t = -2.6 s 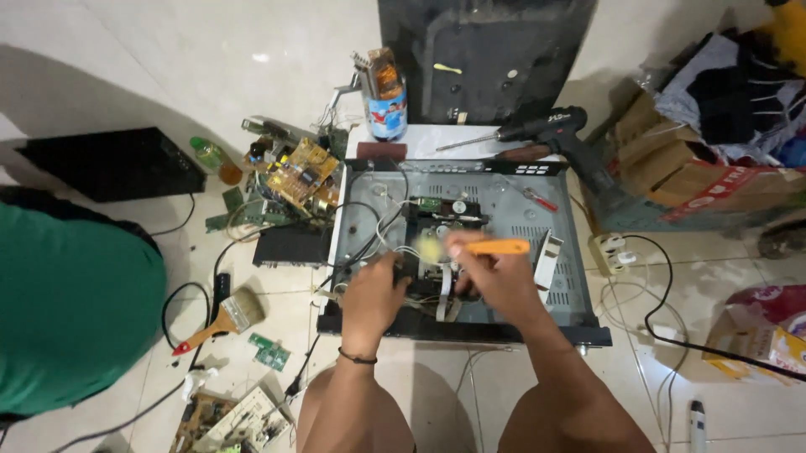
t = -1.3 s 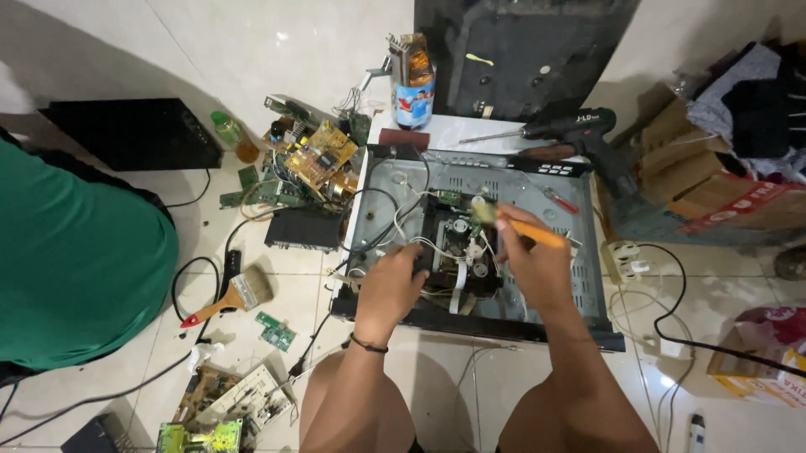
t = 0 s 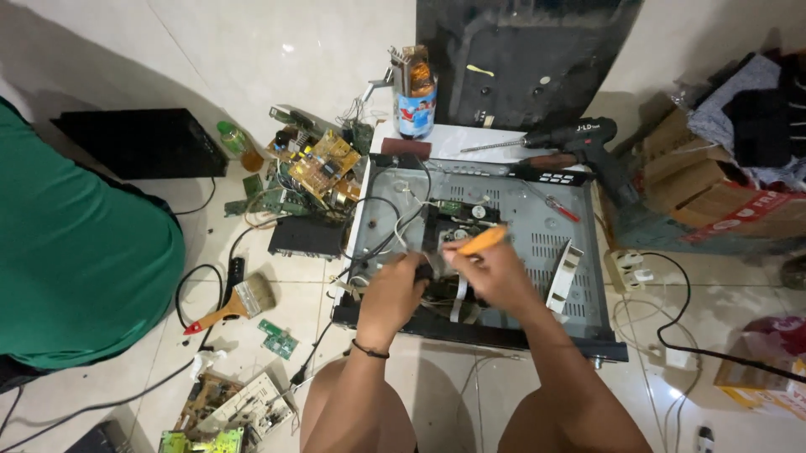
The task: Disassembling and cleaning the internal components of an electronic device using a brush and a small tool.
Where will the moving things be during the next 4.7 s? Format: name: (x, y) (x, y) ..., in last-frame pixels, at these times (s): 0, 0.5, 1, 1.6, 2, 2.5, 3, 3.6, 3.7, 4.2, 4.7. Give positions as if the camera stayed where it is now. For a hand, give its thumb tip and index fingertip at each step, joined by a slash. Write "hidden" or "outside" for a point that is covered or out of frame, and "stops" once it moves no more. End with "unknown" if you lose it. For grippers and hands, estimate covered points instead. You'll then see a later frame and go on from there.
small orange-handled paintbrush: (469, 247) (534, 214) (598, 207) (468, 207) (465, 173) (442, 183) (427, 213) (400, 244) (410, 220) (384, 242) (404, 222)
black disc drive mechanism with white wires: (461, 255) (459, 257) (454, 227) (381, 197) (347, 184) (335, 180) (331, 181) (332, 176) stops
left hand: (424, 279)/(423, 260) (435, 264)/(411, 253) (412, 224)/(415, 233) (327, 221)/(343, 217) (306, 219)/(328, 216) (298, 218)/(319, 219) (294, 217)/(315, 219) (295, 218)/(317, 215) (296, 217)/(317, 215) (301, 215)/(319, 211) (301, 215)/(320, 212)
right hand: (457, 254)/(452, 244) (521, 207)/(514, 203) (595, 203)/(585, 192) (456, 212)/(455, 206) (451, 181)/(456, 187) (433, 190)/(431, 189) (427, 221)/(422, 220) (397, 245)/(395, 246) (395, 224)/(394, 224) (379, 248)/(385, 253) (386, 237)/(393, 241)

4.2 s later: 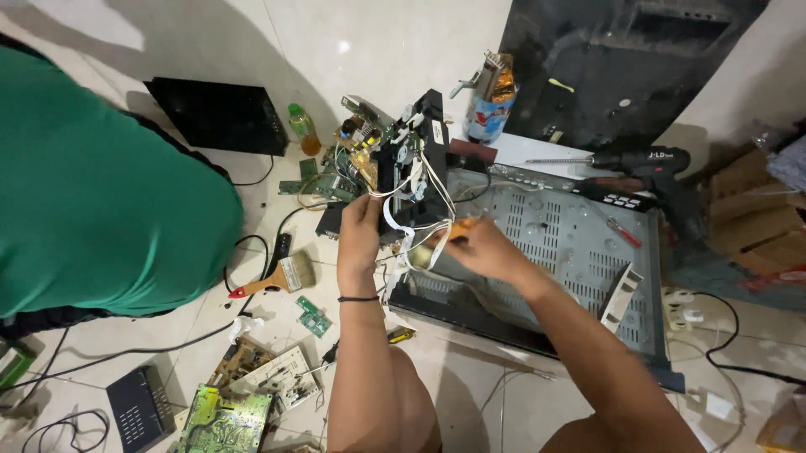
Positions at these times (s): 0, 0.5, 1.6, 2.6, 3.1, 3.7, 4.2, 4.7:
small orange-handled paintbrush: (447, 237) (468, 221) (483, 209) (442, 253) (451, 243) (495, 209) (489, 211) (448, 249)
right hand: (442, 241)/(445, 247) (449, 232)/(453, 237) (462, 219)/(464, 229) (434, 267)/(429, 263) (451, 249)/(452, 250) (481, 224)/(485, 231) (479, 226)/(482, 234) (449, 253)/(447, 251)

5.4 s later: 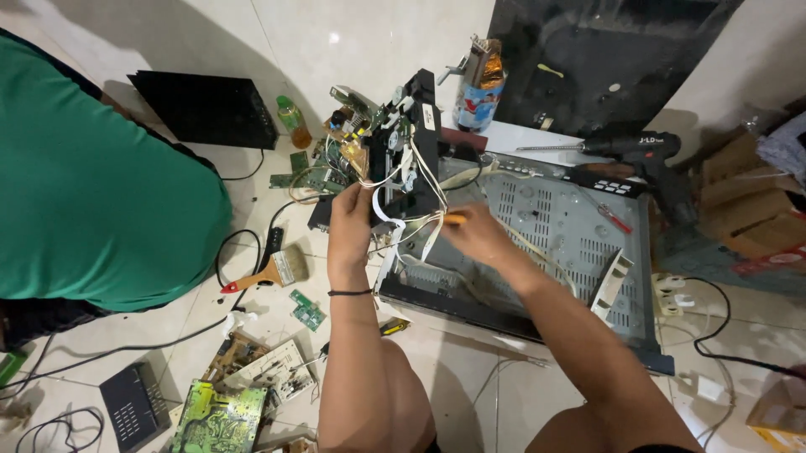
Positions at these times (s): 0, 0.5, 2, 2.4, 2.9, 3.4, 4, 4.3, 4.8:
small orange-handled paintbrush: (446, 220) (486, 174) (521, 193) (563, 233) (558, 242) (661, 167) (455, 166) (448, 166) (467, 157)
bunch of black cord and cream cables: (471, 177) (471, 177) (498, 186) (524, 210) (515, 215) (508, 215) stops
right hand: (441, 226)/(450, 234) (474, 172)/(472, 179) (530, 198)/(508, 187) (574, 224)/(556, 219) (563, 257)/(553, 247) (651, 188)/(666, 186) (445, 175)/(443, 172) (445, 174)/(445, 173) (449, 167)/(453, 166)

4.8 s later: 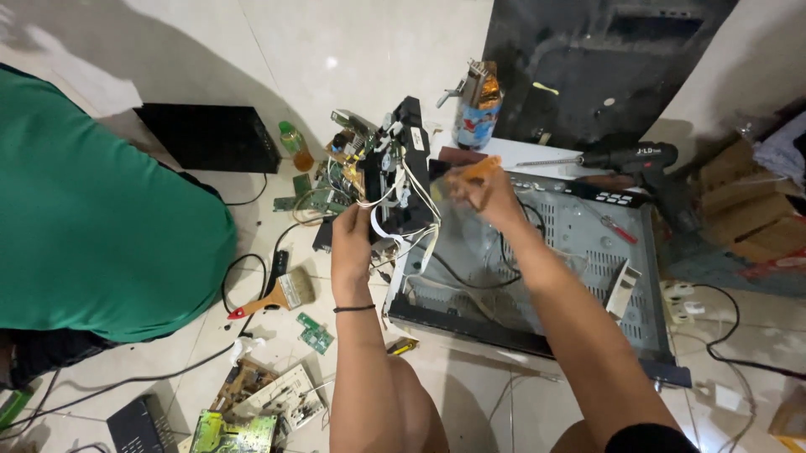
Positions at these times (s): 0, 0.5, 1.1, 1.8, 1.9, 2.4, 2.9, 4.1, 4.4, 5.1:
small orange-handled paintbrush: (466, 176) (456, 181) (453, 187) (470, 201) (481, 182) (468, 187) (479, 179) (498, 181) (499, 182) (468, 183)
right hand: (449, 186)/(453, 186) (443, 180)/(447, 177) (438, 186)/(446, 189) (464, 202)/(464, 206) (473, 186)/(475, 193) (465, 186)/(465, 192) (472, 179)/(467, 188) (499, 189)/(487, 177) (497, 187)/(484, 174) (450, 185)/(449, 175)

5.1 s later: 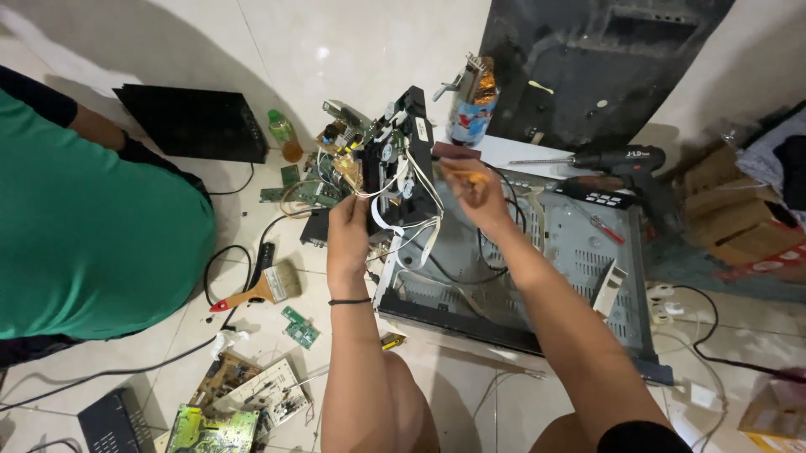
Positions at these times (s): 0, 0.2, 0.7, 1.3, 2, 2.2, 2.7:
small orange-handled paintbrush: (463, 176) (450, 178) (452, 186) (513, 168) (546, 181) (529, 177) (557, 177)
black disc drive mechanism with white wires: (399, 161) (398, 162) (397, 159) (407, 167) (418, 174) (420, 173) (423, 182)
left hand: (359, 197)/(376, 199) (356, 196)/(375, 199) (357, 196)/(373, 196) (364, 201)/(381, 201) (370, 203)/(389, 206) stops
right hand: (445, 177)/(445, 167) (445, 178)/(444, 169) (449, 191)/(452, 194) (508, 171)/(515, 179) (537, 178)/(547, 186) (510, 174)/(516, 181) (550, 173)/(552, 182)

